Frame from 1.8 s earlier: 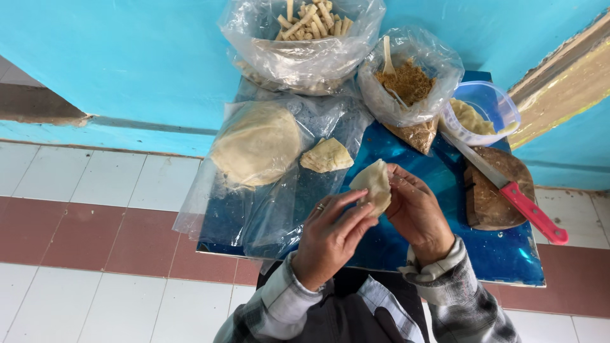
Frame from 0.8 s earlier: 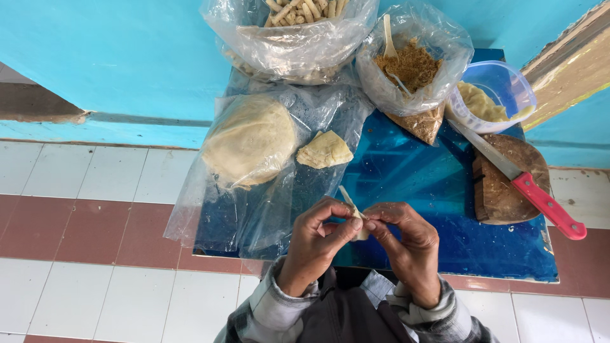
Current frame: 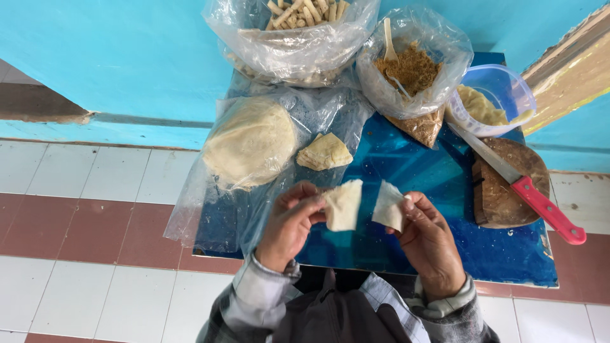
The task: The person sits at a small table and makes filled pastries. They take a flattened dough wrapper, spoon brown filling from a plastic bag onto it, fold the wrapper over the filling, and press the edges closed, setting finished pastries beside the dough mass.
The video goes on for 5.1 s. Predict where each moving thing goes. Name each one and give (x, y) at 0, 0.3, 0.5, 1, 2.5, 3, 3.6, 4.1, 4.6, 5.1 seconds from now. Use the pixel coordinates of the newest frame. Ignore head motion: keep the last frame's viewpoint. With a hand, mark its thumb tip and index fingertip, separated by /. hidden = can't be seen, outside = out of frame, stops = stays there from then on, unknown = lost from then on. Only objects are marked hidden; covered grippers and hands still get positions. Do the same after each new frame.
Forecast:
thin pale dough wrapper: (389, 206) (413, 210) (439, 214) (400, 234) (391, 221) (391, 221) (388, 223) (391, 222) stops
thin pale dough wrapper: (343, 205) (330, 126) (332, 153) stops
left hand: (317, 199)/(319, 198) (316, 144)/(321, 141) (334, 167)/(338, 159) (392, 230)/(393, 221) (369, 247)/(374, 236) (372, 242)/(375, 232) (372, 242)/(373, 226) stops
right hand: (411, 203)/(405, 201) (437, 204)/(432, 201) (460, 207)/(455, 204) (421, 227)/(408, 222) (472, 148)/(484, 130) (503, 140)/(495, 126) (416, 223)/(394, 201) (420, 211)/(387, 196) (432, 231)/(404, 221) (423, 76)/(428, 74)

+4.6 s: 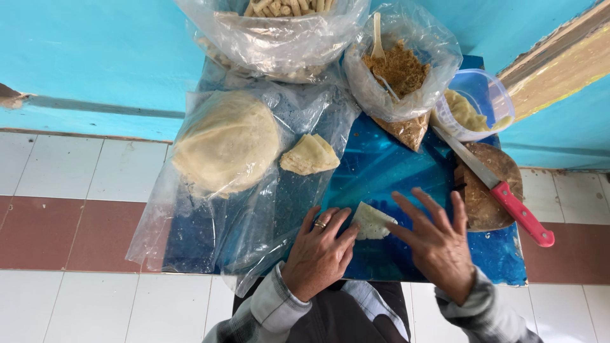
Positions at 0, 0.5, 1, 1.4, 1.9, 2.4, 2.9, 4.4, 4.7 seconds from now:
small translucent plastic spoon: (389, 89) (389, 89) (388, 74) (397, 64) (384, 75) (404, 120) (375, 217) (431, 101) (399, 83)
left hand: (353, 243)/(356, 226) (352, 243)/(354, 228) (353, 245)/(355, 230) (351, 239)/(352, 227) (353, 242)/(354, 230) (346, 231)/(352, 219) (364, 226)/(365, 199) (363, 237)/(362, 220) (362, 238)/(359, 220)
right hand: (412, 230)/(385, 221) (404, 70)/(408, 68) (405, 78)/(403, 79) (413, 64)/(411, 60) (392, 69)/(396, 69) (430, 112)/(426, 111) (392, 220)/(391, 213) (447, 117)/(443, 101) (431, 96)/(422, 79)

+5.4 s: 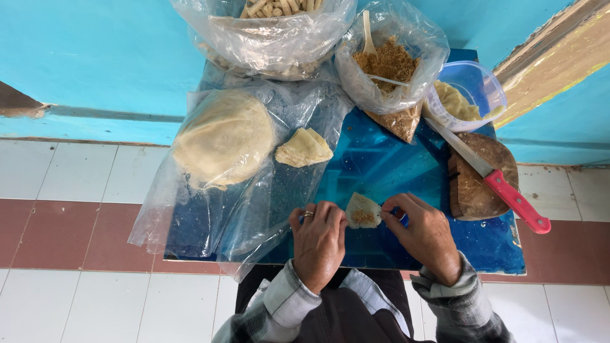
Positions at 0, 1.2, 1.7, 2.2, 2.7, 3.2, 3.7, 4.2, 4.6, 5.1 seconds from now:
thin pale dough wrapper: (363, 212) (360, 206) (357, 203) (357, 204) (354, 204) (353, 201) (361, 205) (359, 200) (355, 190) (352, 25)
left hand: (346, 221)/(342, 220) (354, 219)/(356, 210) (352, 212)/(354, 203) (357, 217)/(357, 212) (351, 219)/(351, 211) (351, 208)/(349, 206) (351, 206)/(352, 203) (355, 207)/(351, 196) (352, 190)/(352, 177) (303, 169)/(302, 159)
right hand: (384, 216)/(386, 209) (367, 227)/(367, 213) (365, 219)/(361, 211) (367, 216)/(361, 205) (358, 214)/(362, 207) (363, 214)/(360, 206) (366, 216)/(370, 203) (369, 207)/(368, 198) (363, 207)/(362, 186) (363, 28)/(352, 17)

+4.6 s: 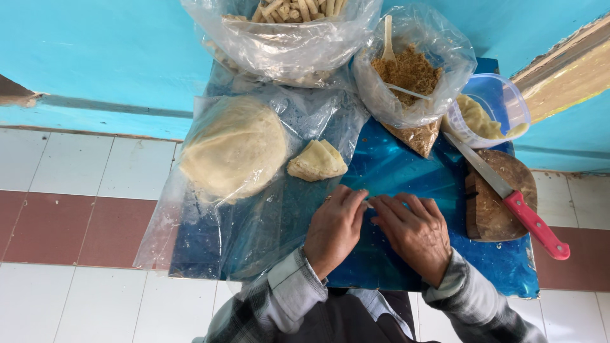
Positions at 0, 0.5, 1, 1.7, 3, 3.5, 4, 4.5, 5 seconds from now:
thin pale dough wrapper: (368, 204) (378, 36) hidden hidden hidden hidden hidden hidden hidden
thin pale dough wrapper: (318, 160) (318, 160) (319, 155) (382, 186) (381, 234) stops
left hand: (364, 204)/(365, 191) (314, 180)/(313, 170) (321, 182)/(315, 163) (355, 186)/(355, 169) (365, 257)/(364, 246) stops
right hand: (375, 221)/(375, 200) (390, 40)/(379, 27) (332, 158)/(328, 151) (398, 180)/(389, 171) (483, 150)/(488, 134) (509, 141)/(501, 129) (495, 158)/(483, 145) (416, 234)/(392, 212) (415, 218)/(397, 210)

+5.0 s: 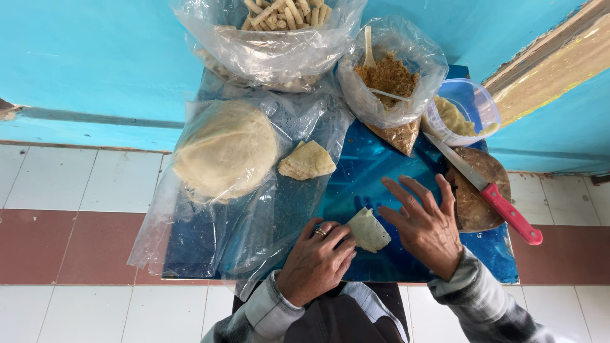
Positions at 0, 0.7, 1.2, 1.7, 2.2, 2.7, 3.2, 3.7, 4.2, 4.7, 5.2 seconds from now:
small translucent plastic spoon: (389, 95) (389, 95) (389, 95) (389, 95) (375, 81) (378, 78) (381, 75) (401, 81) (406, 84) (389, 186) (368, 231)
left hand: (354, 256)/(354, 243) (354, 256)/(352, 242) (355, 257)/(352, 244) (356, 258)/(353, 246) (354, 260)/(354, 248) (355, 261)/(354, 248) (355, 262)/(353, 248) (353, 257)/(352, 246) (349, 251)/(350, 241) (351, 245)/(355, 232) (360, 239)/(361, 205)
right hand: (399, 216)/(382, 208) (384, 232)/(363, 213) (396, 223)/(381, 214) (449, 134)/(459, 130) (397, 81)/(396, 91) (387, 88)/(385, 90) (399, 69)/(396, 80) (414, 75)/(413, 78) (424, 79)/(423, 81) (406, 188)/(405, 185) (385, 243)/(380, 231)

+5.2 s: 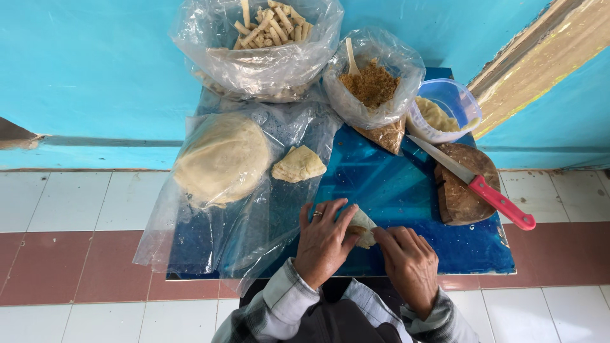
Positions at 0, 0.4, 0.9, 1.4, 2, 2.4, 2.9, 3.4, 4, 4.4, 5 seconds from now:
small translucent plastic spoon: (363, 231) (364, 236) (400, 193) (384, 112) (369, 105) stops
left hand: (357, 239)/(355, 206) (352, 239)/(350, 213) (346, 238)/(347, 228) (344, 235)/(337, 233) (347, 241)/(344, 221) (352, 253)/(355, 234) (347, 236)/(351, 229) (351, 230)/(348, 225) (346, 236)/(348, 233) (349, 232)/(349, 225) (352, 235)/(354, 221)
right hand: (381, 242)/(375, 230) (391, 249)/(381, 231) (423, 205)/(419, 193) (399, 116)/(395, 112) (379, 240)/(385, 236) (370, 258)/(375, 239) (366, 243)/(364, 234) (367, 240)/(359, 230) (359, 229)/(362, 225) (362, 230)/(360, 226) (366, 229)/(364, 224)

